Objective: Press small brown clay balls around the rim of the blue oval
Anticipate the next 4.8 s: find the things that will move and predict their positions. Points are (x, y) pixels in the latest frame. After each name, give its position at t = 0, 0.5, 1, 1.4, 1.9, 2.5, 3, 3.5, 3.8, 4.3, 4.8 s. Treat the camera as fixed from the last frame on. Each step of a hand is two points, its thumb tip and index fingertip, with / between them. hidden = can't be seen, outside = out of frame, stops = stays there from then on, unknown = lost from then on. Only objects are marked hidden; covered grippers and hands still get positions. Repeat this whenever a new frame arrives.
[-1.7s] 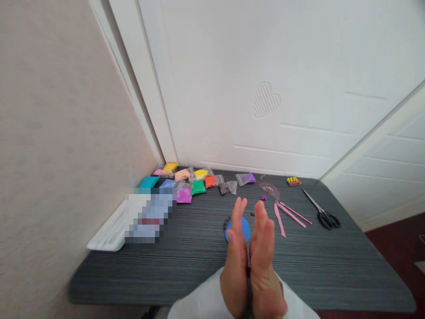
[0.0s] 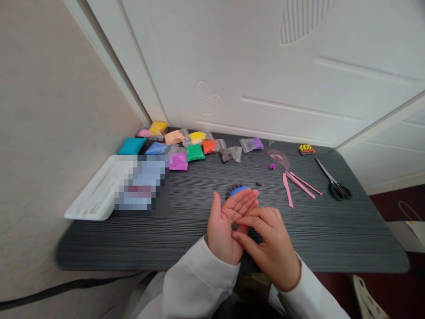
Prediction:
small brown clay ball: (234, 226) (252, 187) (247, 184) (246, 184) (247, 184) (249, 183) stops
left hand: (221, 194)/(250, 191) (217, 167)/(225, 163) (226, 180)/(229, 176) (227, 182)/(229, 178) (227, 183)/(230, 179) (228, 182)/(231, 183) (231, 186)/(236, 184) (230, 187)/(236, 185) (231, 187)/(236, 185) (234, 189)/(234, 184) (234, 189)/(235, 185)
right hand: (236, 237)/(236, 224) (256, 195)/(252, 188) (250, 188)/(247, 183) (248, 188)/(246, 184) (249, 187)/(247, 183) (252, 186)/(250, 182) stops

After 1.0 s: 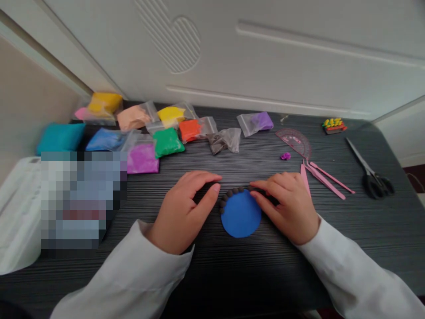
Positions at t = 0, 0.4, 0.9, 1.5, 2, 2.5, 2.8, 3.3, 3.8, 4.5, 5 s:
left hand: (218, 189)/(222, 180) (219, 191)/(223, 182) (220, 192)/(225, 183) (222, 190)/(226, 189) (225, 196)/(234, 192) (225, 198)/(233, 193) (226, 199)/(234, 193) (230, 201)/(231, 192) (232, 201)/(232, 192) (230, 202)/(231, 190) (230, 204)/(230, 188)

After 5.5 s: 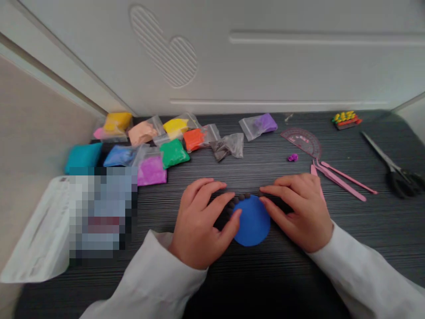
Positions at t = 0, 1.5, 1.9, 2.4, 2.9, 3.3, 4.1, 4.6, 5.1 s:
left hand: (233, 212)/(235, 196) (234, 207)/(237, 196) (240, 209)/(239, 191) (242, 212)/(241, 191) (242, 212)/(242, 191) (242, 213)/(244, 193) (219, 195)/(228, 188) (227, 199)/(233, 191) (232, 202)/(239, 190)
right hand: (265, 200)/(262, 191) (263, 203)/(261, 192) (260, 201)/(256, 192) (259, 202)/(254, 194) (259, 202)/(254, 194) (258, 202)/(254, 194) (262, 201)/(256, 194) stops

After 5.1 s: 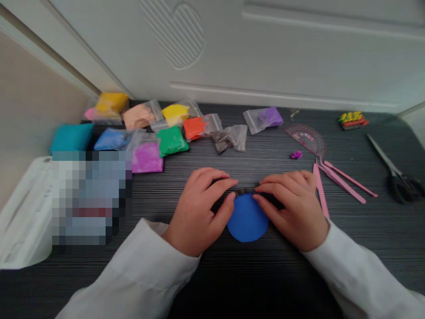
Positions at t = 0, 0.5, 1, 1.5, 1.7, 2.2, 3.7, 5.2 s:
left hand: (231, 196)/(240, 183) (225, 183)/(228, 170) (216, 159)/(219, 157) (228, 137)/(226, 132) (233, 147)/(231, 140) (248, 191)/(253, 176) (252, 206)/(262, 171) (248, 192)/(257, 179)
right hand: (259, 197)/(256, 192) (287, 181)/(285, 172) (289, 178)/(284, 171) (285, 178)/(282, 173) (283, 179)/(281, 170) (286, 179)/(282, 168) (289, 181)/(284, 170) (272, 194)/(269, 188)

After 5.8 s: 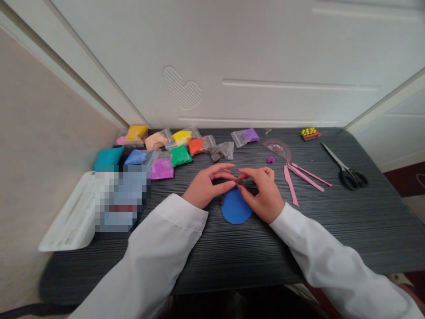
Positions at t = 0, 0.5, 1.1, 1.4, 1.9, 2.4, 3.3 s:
left hand: (235, 184)/(235, 166) (234, 185)/(234, 165) (233, 186)/(239, 182) stops
right hand: (243, 186)/(241, 172) (238, 189)/(235, 177) (247, 187)/(243, 183) (248, 184)/(243, 178) (247, 185)/(242, 180) (246, 188)/(241, 183) (243, 190)/(239, 185)

